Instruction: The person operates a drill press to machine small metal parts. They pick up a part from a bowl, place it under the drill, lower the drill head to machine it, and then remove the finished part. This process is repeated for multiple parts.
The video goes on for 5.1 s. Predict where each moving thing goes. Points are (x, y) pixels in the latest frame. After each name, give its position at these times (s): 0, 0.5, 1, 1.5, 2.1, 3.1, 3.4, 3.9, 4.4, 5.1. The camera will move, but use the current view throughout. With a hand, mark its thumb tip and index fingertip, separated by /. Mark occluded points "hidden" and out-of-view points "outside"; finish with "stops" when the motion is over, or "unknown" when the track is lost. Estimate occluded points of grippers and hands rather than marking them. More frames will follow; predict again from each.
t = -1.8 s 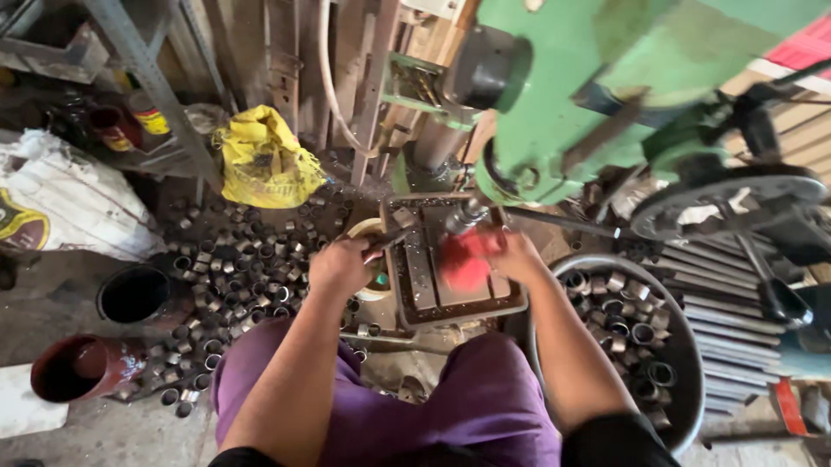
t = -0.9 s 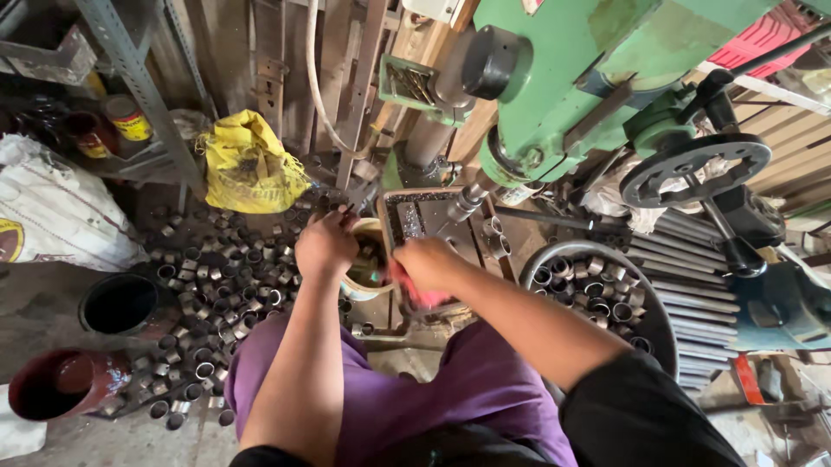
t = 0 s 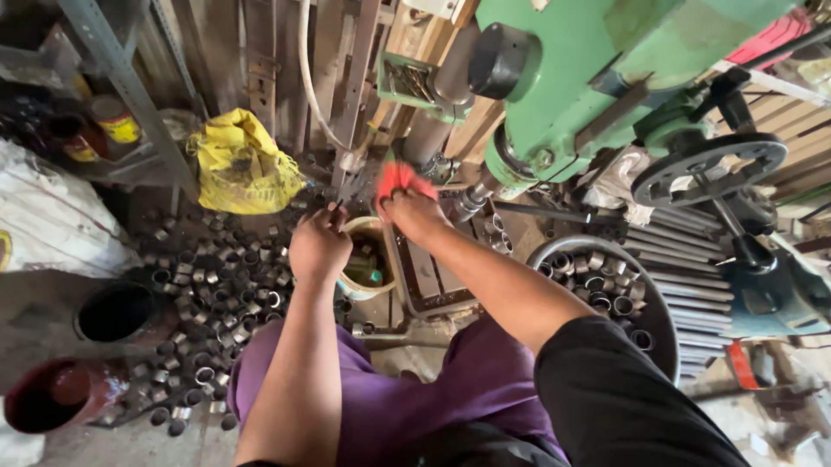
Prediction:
red brush: (400, 185) (422, 241) (405, 188) (410, 234) (405, 142) (397, 186) (453, 266) (465, 178) (423, 170) (420, 169)
red-handled pliers: (343, 196) (311, 196) (320, 193) (313, 185) (315, 185) (311, 180) (313, 185) (331, 192) (343, 194) (291, 256)
short metal sleeve: (351, 161) (299, 156) (315, 154) (306, 144) (311, 146) (302, 142) (303, 146) (326, 153) (345, 160) (298, 242)
left hand: (338, 218)/(339, 213) (316, 214)/(314, 222) (322, 220)/(322, 213) (321, 215)/(319, 213) (323, 217)/(321, 208) (319, 213)/(317, 213) (320, 217)/(318, 207) (332, 224)/(329, 212) (344, 226)/(339, 218) (290, 281)/(276, 264)
right hand: (394, 215)/(392, 208) (426, 254)/(420, 246) (395, 209)/(393, 203) (405, 215)/(409, 212) (407, 168)/(410, 165) (417, 211)/(411, 182) (477, 287)/(484, 266) (499, 202)/(505, 189) (438, 185)/(441, 169) (494, 254)/(496, 237)

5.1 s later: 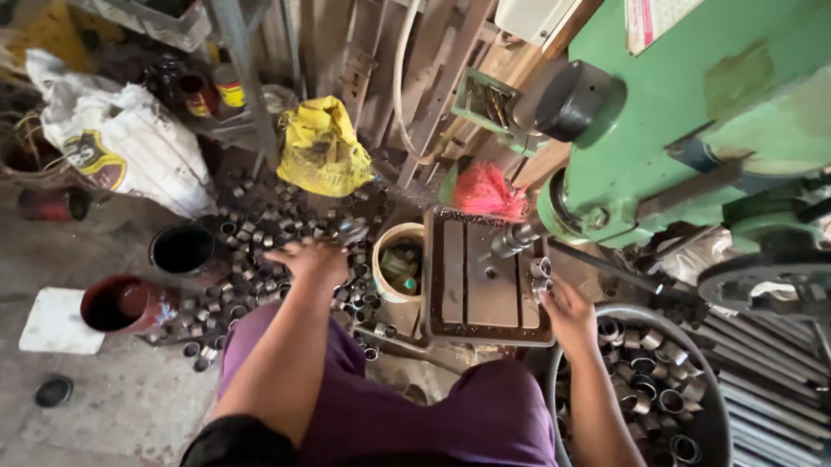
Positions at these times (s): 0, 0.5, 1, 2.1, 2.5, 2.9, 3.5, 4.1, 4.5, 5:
red-handled pliers: (340, 240) (358, 269) (376, 297) (497, 382) (486, 372) (480, 368) (480, 364) (452, 297) (445, 273) (444, 273)
short metal sleeve: hidden hidden (630, 450) (544, 378) (529, 368) (524, 366) (514, 355) (483, 291) (475, 264) (473, 264)
drill press feed lever with black knobs: outside outside outside outside outside outside outside outside outside (814, 318)
left hand: (333, 263)/(325, 243) (300, 284)/(272, 246) (352, 313)/(362, 299) (460, 396)/(487, 396) (450, 389)/(472, 389) (456, 379)/(458, 372) (464, 375)/(468, 359) (433, 308)/(429, 292) (437, 283)/(423, 270) (436, 282)/(422, 272)
right hand: (542, 296)/(550, 279) (581, 384)/(589, 363) (630, 439)/(635, 440) (561, 376)/(554, 365) (543, 362)/(535, 353) (542, 366)/(534, 352) (512, 364)/(514, 342) (600, 362)/(619, 334) outside (787, 334)/(783, 299)

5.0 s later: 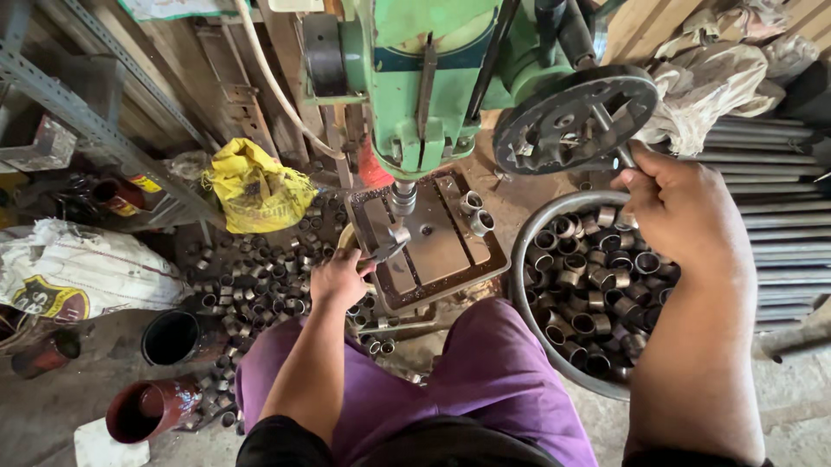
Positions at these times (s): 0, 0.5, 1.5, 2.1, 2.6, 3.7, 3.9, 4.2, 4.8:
drill press feed lever with black knobs: (623, 156) (616, 160) (618, 157) (618, 160) (591, 163) (582, 168) stops
right hand: (637, 176)/(626, 145) (618, 182)/(611, 151) (610, 177)/(605, 164) (609, 178)/(604, 169) (584, 177)/(588, 162) (579, 174)/(583, 165) (577, 173)/(582, 165) (576, 172)/(578, 163) (575, 172)/(570, 183)

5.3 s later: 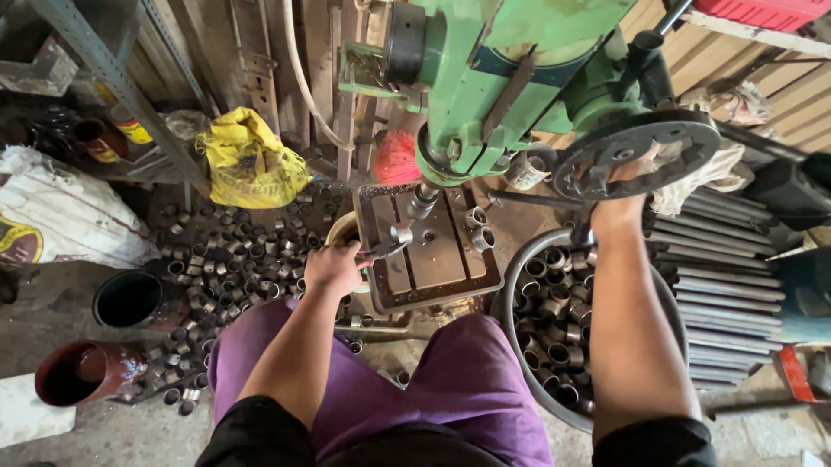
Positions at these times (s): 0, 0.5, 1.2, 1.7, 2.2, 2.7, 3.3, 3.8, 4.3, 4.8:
red-handled pliers: (378, 252) (374, 253) (374, 250) (377, 250) (380, 243) (370, 245) (359, 260) (349, 274) (428, 288) (417, 290)
short metal sleeve: hidden hidden hidden hidden hidden hidden (575, 319) (569, 296) (470, 269) (445, 267)
drill press feed lever with black knobs: (600, 182) (660, 140) (617, 187) (604, 186) (709, 169) stops
left hand: (367, 262)/(355, 252) (364, 265)/(353, 255) (363, 262)/(352, 253) (363, 260)/(354, 253) (369, 257)/(356, 249) (346, 265)/(343, 246) (273, 281)/(241, 260) (326, 299)/(332, 290) (388, 306)/(404, 302) (386, 301)/(398, 292)
right hand: (650, 145)/(613, 137) (682, 61)/(662, 41) (605, 210)/(603, 207) (590, 200)/(590, 204) (695, 213)/(815, 193) (624, 283)/(626, 278) (579, 318)/(583, 314) (571, 290)/(572, 290) (480, 283)/(481, 273) (453, 279)/(452, 271)

